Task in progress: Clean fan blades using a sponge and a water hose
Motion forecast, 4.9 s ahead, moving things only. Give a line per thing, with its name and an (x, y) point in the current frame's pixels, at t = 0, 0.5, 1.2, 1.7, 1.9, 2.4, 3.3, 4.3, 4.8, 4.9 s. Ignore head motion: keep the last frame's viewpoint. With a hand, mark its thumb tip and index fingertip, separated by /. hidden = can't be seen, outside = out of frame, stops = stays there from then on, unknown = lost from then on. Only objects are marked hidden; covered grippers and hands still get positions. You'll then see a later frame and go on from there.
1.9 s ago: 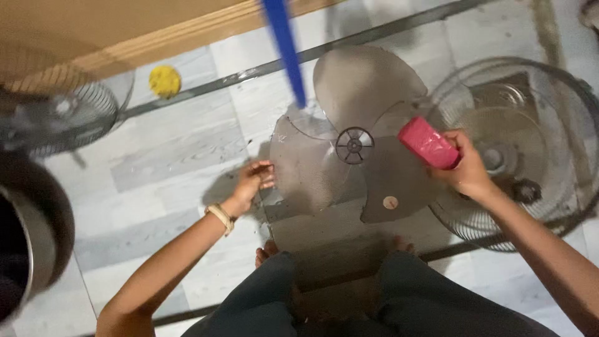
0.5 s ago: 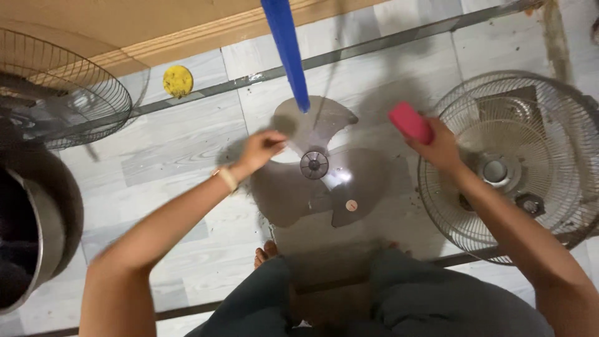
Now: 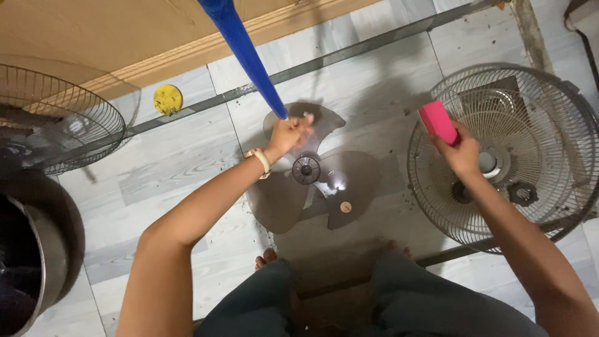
translucent gray three-blade fan propeller: (306, 169) (304, 171) (313, 166) (289, 186) (286, 187) (288, 182) (293, 167) (256, 139) (268, 158) (264, 160)
pink scrub brush: (438, 123) (449, 131) (443, 142) (445, 145) (445, 145) (445, 146) hidden (444, 161) stops
left hand: (312, 117)/(311, 130) (289, 151)/(284, 154) (299, 135)/(299, 140) (290, 154)/(290, 158) (288, 155)/(287, 157) (289, 150)/(288, 152) (293, 136)/(293, 131) (265, 183)/(268, 167) (193, 213)/(201, 205) (199, 198)/(205, 189)
right hand: (430, 136)/(446, 124) (440, 144)/(458, 134) (438, 162)/(450, 145) (441, 162)/(452, 152) (441, 162)/(452, 151) (442, 162)/(454, 152) (425, 116)/(419, 130) (320, 142)/(321, 122) (354, 155)/(346, 132) (349, 156)/(337, 131)

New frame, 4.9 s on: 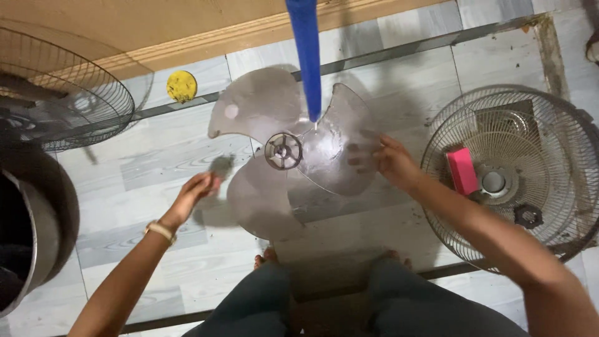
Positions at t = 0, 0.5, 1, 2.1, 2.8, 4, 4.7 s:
translucent gray three-blade fan propeller: (283, 151) (282, 159) (262, 156) (323, 163) (346, 173) (355, 194) (331, 186)
left hand: (208, 184)/(213, 176) (266, 153)/(268, 152) (253, 149)/(244, 154) (313, 157)/(308, 163) (337, 156)/(330, 163) (289, 134)/(290, 146) (270, 125)/(270, 139)
right hand: (369, 154)/(358, 129) (364, 142)/(351, 126) (319, 133)/(324, 129) (413, 111)/(401, 119) (377, 102)/(379, 109) (348, 120)/(351, 125) (326, 113)/(329, 117)

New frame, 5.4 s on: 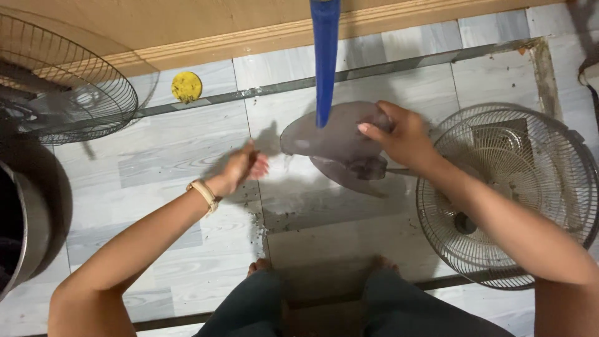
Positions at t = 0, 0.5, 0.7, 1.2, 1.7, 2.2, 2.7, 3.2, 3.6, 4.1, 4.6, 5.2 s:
translucent gray three-blade fan propeller: (367, 167) (350, 190) (334, 172) (325, 141) (334, 125) (354, 114) (345, 106) (338, 120) (360, 148) (364, 158) (358, 155) (337, 172)
left hand: (250, 137)/(269, 157) (286, 162)/(295, 195) (295, 162)/(306, 191) (316, 172)/(318, 164) (317, 153)/(317, 149) (328, 142)/(314, 140) (318, 125)/(316, 126) (314, 132)/(309, 119) (261, 144)/(273, 132) (307, 133)/(304, 103) (310, 142)/(309, 112) (316, 138)/(324, 134)
right hand: (359, 124)/(368, 116) (347, 192)/(341, 187) (346, 228)/(337, 229) (362, 207)/(348, 207) (398, 105)/(412, 80) (453, 90)/(450, 80) (455, 90)/(451, 88) (442, 91)/(435, 95) (462, 108)/(460, 107) (455, 104)/(453, 109) (453, 112)/(451, 114) (402, 141)/(408, 140)

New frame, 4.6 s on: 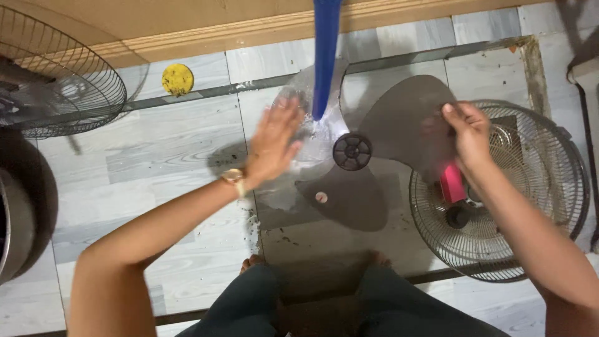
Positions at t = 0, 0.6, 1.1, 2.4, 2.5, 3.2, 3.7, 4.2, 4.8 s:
translucent gray three-blade fan propeller: (352, 152) (331, 169) stops
round yellow sponge: (177, 80) (177, 80) (177, 80) (322, 150) (328, 146) (322, 136) (309, 146) (314, 143) (303, 149)
left hand: (304, 139)/(302, 108) (310, 134)/(318, 130) (304, 135)/(299, 138) (321, 117)/(328, 127) (328, 127)/(331, 128) (299, 123)/(294, 124) (309, 106)/(327, 120) (324, 116)/(330, 128) (307, 134)/(311, 120)
right hand: (447, 108)/(445, 110) (396, 137)/(402, 136) (375, 133)/(378, 127) (302, 110)/(302, 118) (306, 114)/(309, 118) (324, 134)/(324, 131) (318, 122)/(318, 125) (344, 103)/(338, 116) (312, 129)/(317, 118)

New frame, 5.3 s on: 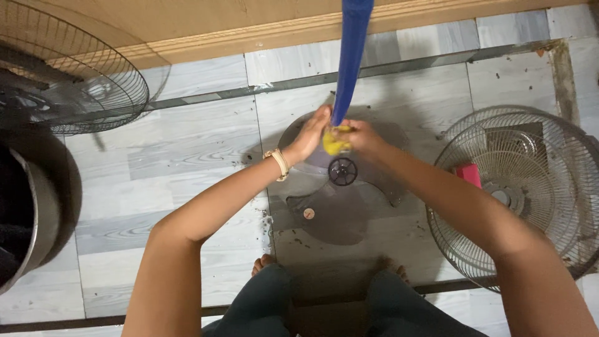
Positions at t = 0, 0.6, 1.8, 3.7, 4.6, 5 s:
translucent gray three-blade fan propeller: (343, 171) (343, 171) (317, 166) (328, 169) stops
round yellow sponge: (335, 140) (325, 124) (329, 113) (290, 114) (326, 114) (324, 102)
left hand: (334, 108)/(343, 105) (301, 119)/(306, 127) (345, 193)/(305, 166) (339, 188)/(316, 162) (339, 186)/(319, 164) (336, 182)/(314, 162)
right hand: (333, 133)/(338, 129) (316, 112)/(319, 121) (331, 124)/(325, 116) (286, 139)/(281, 118) (300, 138)/(322, 125) (306, 128)/(320, 108)

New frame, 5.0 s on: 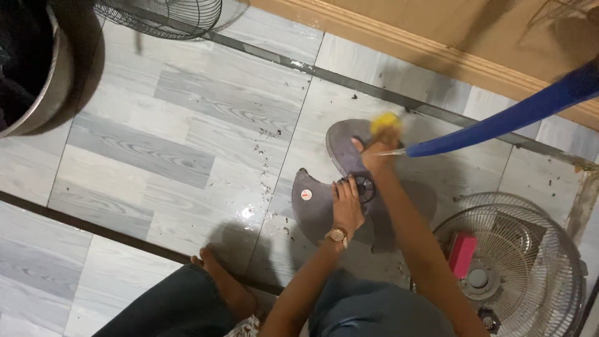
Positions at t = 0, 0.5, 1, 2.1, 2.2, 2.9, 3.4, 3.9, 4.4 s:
translucent gray three-blade fan propeller: (360, 189) (358, 196) (358, 187) (420, 215) (397, 210) (343, 173) (367, 180) stops
round yellow sponge: (385, 126) (336, 143) (371, 142) (528, 262) (498, 248) (416, 203) (412, 208) (414, 210) (415, 203)
left hand: (357, 205)/(348, 177) (357, 205)/(350, 182) (358, 203)/(348, 173) (398, 216)/(408, 214) (365, 215)/(382, 214) (342, 188)/(325, 175) (352, 192)/(357, 168) (362, 192)/(363, 170) (411, 143)/(396, 160)
right hand: (354, 140)/(377, 130) (328, 164)/(329, 149) (363, 156)/(368, 156) (548, 270)/(542, 262) (518, 254)/(510, 245) (427, 204)/(425, 200) (424, 210)/(420, 205) (421, 208)/(420, 203) (426, 202)/(425, 196)

